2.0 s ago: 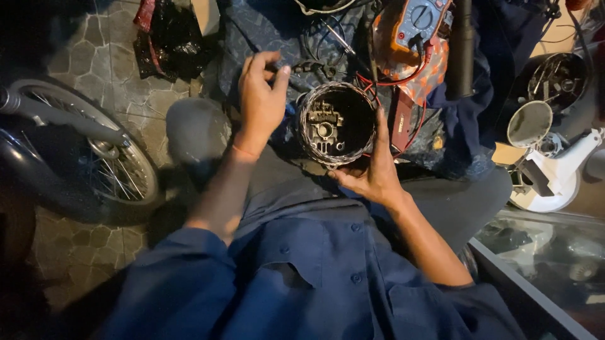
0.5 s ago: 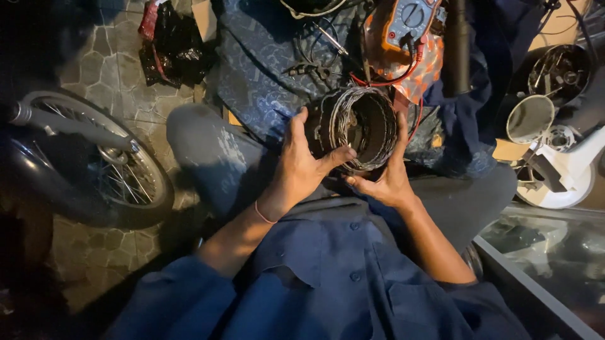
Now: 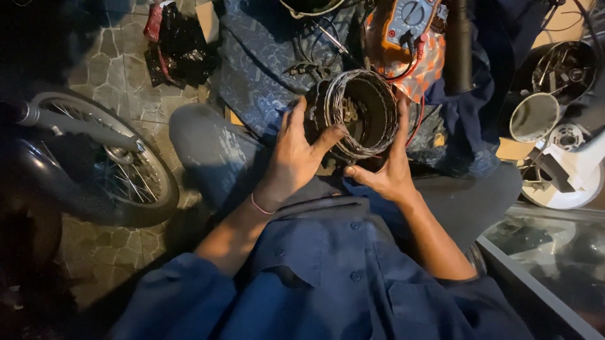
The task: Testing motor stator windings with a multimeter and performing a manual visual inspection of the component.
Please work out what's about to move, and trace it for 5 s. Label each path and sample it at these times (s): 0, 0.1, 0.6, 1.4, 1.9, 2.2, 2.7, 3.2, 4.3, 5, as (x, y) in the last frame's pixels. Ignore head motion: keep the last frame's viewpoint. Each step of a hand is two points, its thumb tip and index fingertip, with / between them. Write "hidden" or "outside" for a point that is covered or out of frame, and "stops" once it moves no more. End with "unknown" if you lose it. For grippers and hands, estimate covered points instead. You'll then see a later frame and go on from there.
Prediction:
black alternator housing with stator windings: (354, 114) (351, 112) (344, 105) (352, 118) (353, 121) (353, 125) (343, 131) (345, 135) (351, 113) (346, 115)
left hand: (349, 127)/(305, 95) (343, 122)/(302, 95) (325, 105)/(309, 101) (349, 134)/(302, 94) (353, 144)/(304, 98) (353, 148)/(305, 101) (342, 150)/(299, 107) (346, 166)/(298, 113) (348, 122)/(303, 84) (334, 123)/(297, 85)
right hand: (341, 169)/(403, 100) (340, 164)/(403, 97) (337, 159)/(394, 91) (342, 172)/(402, 105) (343, 174)/(402, 107) (342, 176)/(400, 111) (340, 176)/(394, 111) (340, 181)/(394, 117) (342, 166)/(402, 99) (346, 165)/(393, 101)

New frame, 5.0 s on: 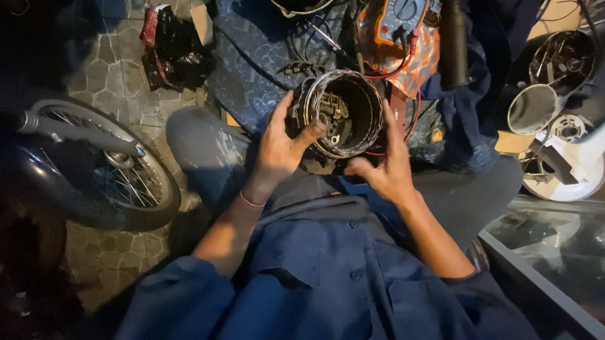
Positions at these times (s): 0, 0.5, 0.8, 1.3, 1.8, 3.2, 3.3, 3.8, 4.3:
black alternator housing with stator windings: (338, 113) (326, 137) (317, 134) (329, 111) (317, 99) (297, 120) (295, 119) (308, 118) (305, 115)
small curved metal rectifier plate: (301, 68) (330, 77) (348, 83) (380, 93) (397, 116) (350, 117) (347, 117) (357, 117) (350, 120)
left hand: (326, 122)/(290, 85) (318, 160)/(284, 112) (300, 154)/(279, 115) (314, 115)/(300, 90) (288, 92)/(284, 86) (297, 123)/(266, 73) (291, 118)/(268, 71) (312, 122)/(288, 65) (307, 116)/(287, 61)
right hand: (341, 163)/(386, 98) (317, 71)/(310, 61) (321, 52)/(329, 51) (397, 111)/(405, 106) (386, 142)/(393, 128) (347, 139)/(348, 130) (349, 139)/(349, 131) (349, 142)/(355, 137) (348, 144)/(354, 137)

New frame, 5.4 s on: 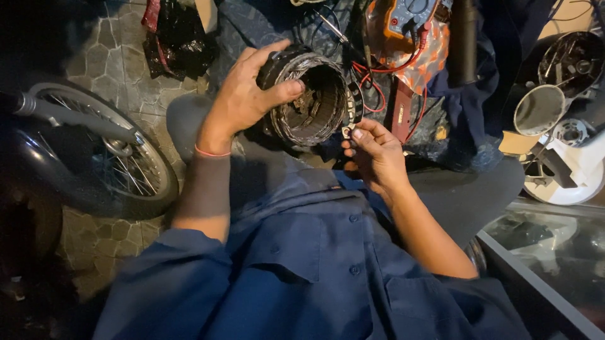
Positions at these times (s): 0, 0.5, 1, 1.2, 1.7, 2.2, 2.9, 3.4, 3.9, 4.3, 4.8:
black alternator housing with stator windings: (303, 98) (301, 96) (300, 95) (308, 94) (315, 103) (315, 108) (315, 109) (313, 109) (313, 108) (317, 102) (318, 105)
small curved metal rectifier plate: (353, 107) (351, 105) (366, 99) (363, 95) (365, 93) (358, 95) (381, 95) (379, 97) (375, 98) (390, 97) (370, 95)
left hand: (298, 91)/(286, 44) (292, 89)/(281, 43) (292, 88)/(277, 46) (301, 86)/(275, 48) (318, 106)/(277, 62) (324, 112)/(281, 67) (324, 115)/(280, 70) (324, 114)/(280, 68) (313, 115)/(277, 70) (326, 99)/(278, 67) (319, 109)/(277, 68)
right hand: (359, 133)/(359, 125) (360, 130)/(358, 119) (366, 127)/(371, 119) (375, 118)/(377, 109) (375, 121)/(381, 108) (374, 119)/(377, 108) (378, 121)/(378, 110) (378, 128)/(376, 114) (374, 126)/(376, 114) (374, 124)/(380, 111) (370, 125)/(368, 114)

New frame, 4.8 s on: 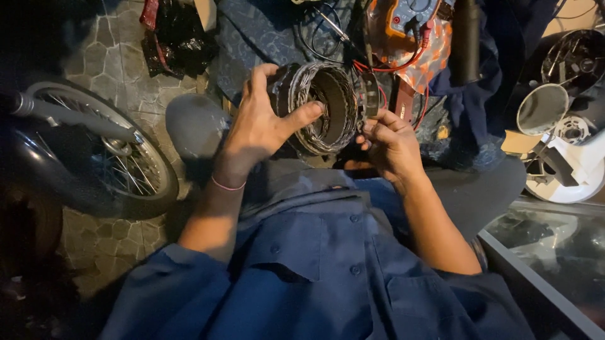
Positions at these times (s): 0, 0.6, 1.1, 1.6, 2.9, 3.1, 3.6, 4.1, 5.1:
black alternator housing with stator windings: (316, 107) (304, 102) (304, 91) (304, 99) (311, 110) stops
left hand: (317, 111)/(275, 69) (295, 96)/(267, 63) (288, 77)/(268, 63) (293, 97)/(267, 68) (314, 117)/(280, 61) (315, 117)/(281, 61) (315, 117)/(281, 60) (313, 116)/(280, 60) (314, 108)/(277, 61)
right hand: (369, 126)/(367, 115) (375, 126)/(369, 120) (375, 124)/(372, 120) (375, 125)/(372, 120) (371, 123)/(371, 116) (370, 124)/(369, 115) (374, 135)/(361, 115) (375, 133)/(361, 114) (368, 121)/(369, 96)

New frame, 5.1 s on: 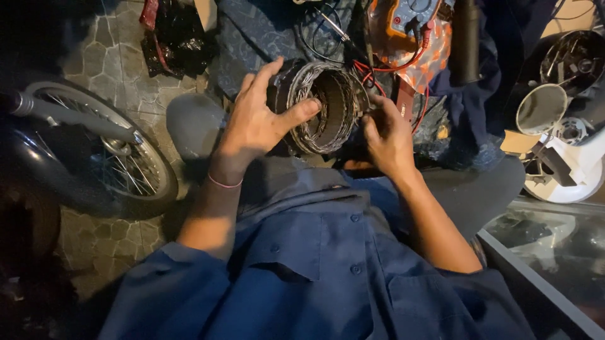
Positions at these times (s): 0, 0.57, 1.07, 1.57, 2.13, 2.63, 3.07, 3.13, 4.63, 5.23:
black alternator housing with stator windings: (314, 107) (313, 106) (312, 113) (331, 136) (342, 158) (339, 151) (335, 151) (331, 153) (293, 123) (318, 106)
small curved metal rectifier plate: (358, 95) (354, 82) (338, 69) (338, 69) (338, 69) (338, 69) (338, 69) (338, 69) (364, 83) (462, 40)
left hand: (314, 108)/(277, 61) (312, 110)/(275, 63) (317, 124)/(277, 67) (325, 193)/(286, 102) (299, 182)/(299, 196) (293, 169)/(305, 196) (294, 167)/(299, 174) (296, 166)/(293, 158) (286, 131)/(255, 91) (316, 104)/(274, 76)
right hand: (367, 122)/(368, 96) (364, 107)/(355, 108) (342, 120)/(337, 122) (347, 147)/(368, 96) (369, 148)/(382, 120) (383, 153)/(378, 123) (363, 159)/(377, 124) (344, 171)/(376, 123) (365, 96)/(376, 92) (453, 59)/(462, 64)

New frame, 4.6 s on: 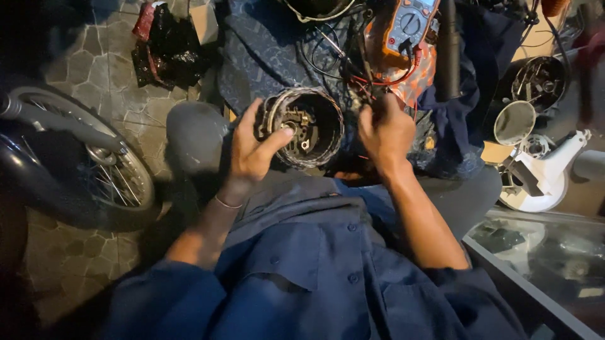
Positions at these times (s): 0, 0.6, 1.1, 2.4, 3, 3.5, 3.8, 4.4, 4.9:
black alternator housing with stator windings: (303, 127) (326, 113) (333, 116) (327, 132) (345, 138) (351, 141) stops
small curved metal rectifier plate: (365, 93) (453, 58) (445, 67) stops
left hand: (300, 134)/(266, 97) (327, 110)/(282, 85) (337, 113)/(287, 86) (290, 128)/(298, 135) (342, 135)/(304, 118) (356, 144)/(311, 114) (358, 147)/(312, 110) (357, 152)/(313, 107) (361, 150)/(316, 103)
right hand: (366, 106)/(376, 102) (445, 74)/(453, 79) (419, 97)/(427, 91) (369, 138)/(351, 128) (387, 142)/(369, 139) (393, 145)/(381, 139) (391, 139)/(378, 141) (381, 149)/(378, 147) (385, 137)/(378, 143)

